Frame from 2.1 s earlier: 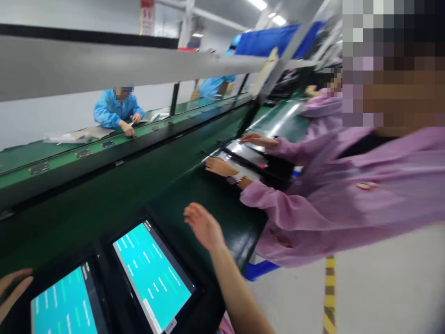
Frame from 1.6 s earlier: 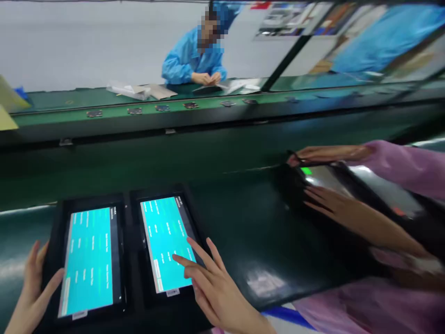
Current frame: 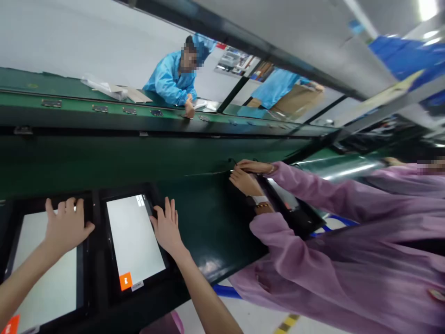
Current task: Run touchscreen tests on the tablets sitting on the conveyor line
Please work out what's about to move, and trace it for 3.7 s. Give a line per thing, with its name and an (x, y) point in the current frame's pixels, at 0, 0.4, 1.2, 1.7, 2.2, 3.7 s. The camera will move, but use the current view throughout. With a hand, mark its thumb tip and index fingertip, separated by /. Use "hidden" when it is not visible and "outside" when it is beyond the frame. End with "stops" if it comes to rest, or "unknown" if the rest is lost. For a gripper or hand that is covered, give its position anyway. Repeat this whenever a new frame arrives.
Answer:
left hand: (88, 218)/(81, 202) (87, 214)/(82, 204) (35, 215)/(44, 214) (50, 212)/(45, 222) (53, 245)/(49, 218) (71, 254)/(64, 215)
right hand: (153, 217)/(154, 210) (154, 216)/(154, 206) (113, 204)/(117, 200) (122, 201)/(127, 207) (126, 201)/(128, 200) (156, 229)/(158, 212)

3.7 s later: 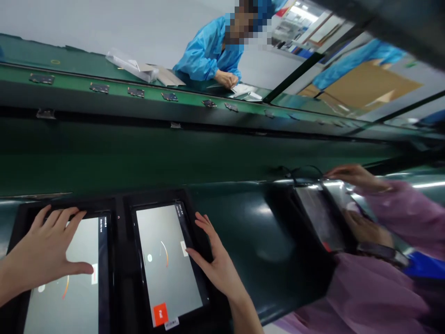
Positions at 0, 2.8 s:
black touchscreen tablet: (169, 263) (164, 273)
right hand: (191, 246)/(195, 225) (178, 203)/(167, 203)

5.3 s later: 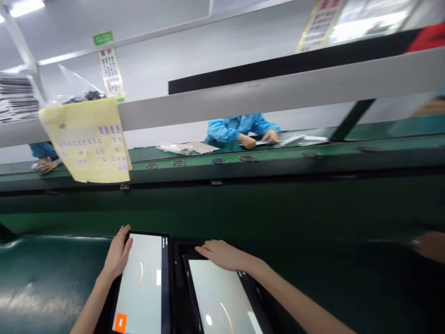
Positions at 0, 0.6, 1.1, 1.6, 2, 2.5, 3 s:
black touchscreen tablet: (143, 283) (143, 285) (165, 287) (164, 286) (164, 287) (166, 286) (170, 285)
black touchscreen tablet: (222, 299) (243, 277) stops
left hand: (128, 238)/(129, 227) (129, 237)/(129, 227) (147, 234)/(149, 229) (146, 235)/(149, 229) (146, 235)/(149, 229) (150, 233)/(150, 230) (158, 284)/(144, 253)
right hand: (195, 248)/(199, 259) (196, 213)/(197, 220) (224, 241)/(210, 235) (225, 243)/(211, 233) (235, 239)/(223, 232) (270, 266)/(273, 244) (276, 292)/(287, 264)

